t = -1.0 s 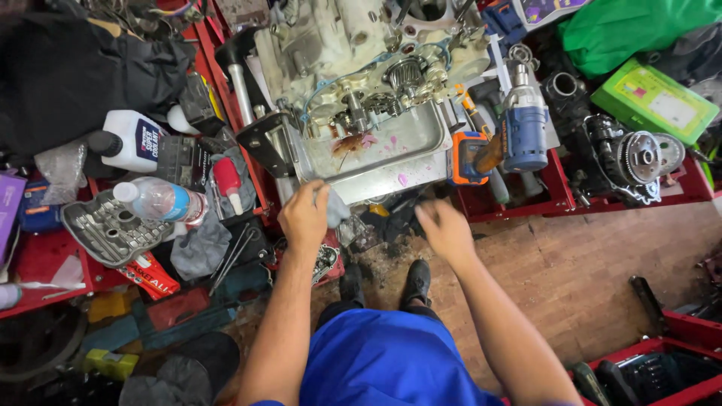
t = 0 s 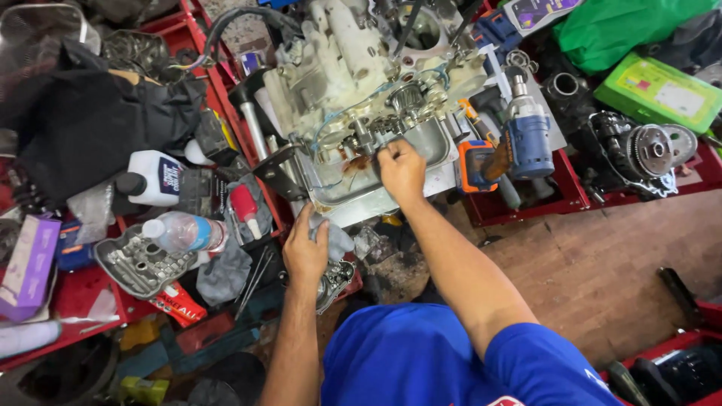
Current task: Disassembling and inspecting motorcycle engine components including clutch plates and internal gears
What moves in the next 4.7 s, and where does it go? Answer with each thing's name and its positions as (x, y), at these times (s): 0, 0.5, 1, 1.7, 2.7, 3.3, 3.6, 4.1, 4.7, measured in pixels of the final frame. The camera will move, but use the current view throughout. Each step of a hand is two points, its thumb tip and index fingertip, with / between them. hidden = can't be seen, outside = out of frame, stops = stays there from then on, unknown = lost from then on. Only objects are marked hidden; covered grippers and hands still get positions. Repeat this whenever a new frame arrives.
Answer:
grey rag: (336, 240) (336, 240) (336, 240) (336, 240) (336, 240) (336, 240) (336, 240) (413, 266) (415, 258)
thin blue-green gasket strip: hidden hidden (330, 183) (345, 184) (355, 181) stops
left hand: (325, 223)/(310, 204) (357, 196)/(341, 176) (372, 190)/(365, 192) (378, 196)/(372, 191) (370, 212)/(363, 195) (368, 208)/(363, 191) (371, 212)/(365, 202) (358, 223)/(355, 210) (353, 223)/(366, 218)
right hand: (384, 153)/(384, 154) (408, 203)/(413, 196) (387, 145)/(386, 152) (400, 151)/(398, 152) (395, 142)/(394, 148) (444, 174)/(448, 180) (447, 211)/(453, 214) (416, 203)/(418, 209) (379, 246)/(385, 216)

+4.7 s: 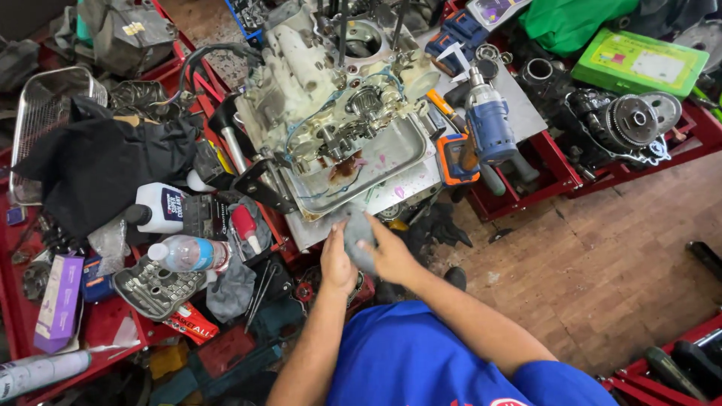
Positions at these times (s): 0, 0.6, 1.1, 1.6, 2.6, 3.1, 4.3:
grey rag: (360, 239) (426, 215) (449, 213) (467, 198) (329, 262) (243, 287) (261, 282)
left hand: (335, 225)/(348, 219) (332, 169)/(314, 161) (318, 162)/(316, 158) (425, 198)/(423, 195) (303, 266)/(308, 266) (242, 289)/(232, 299) (281, 282)/(267, 278)
right hand: (361, 243)/(364, 215) (430, 210)/(437, 213) (452, 210)/(460, 207) (462, 207)/(471, 186) (455, 138)/(479, 120) (465, 132)/(476, 121) (463, 142)/(467, 135)

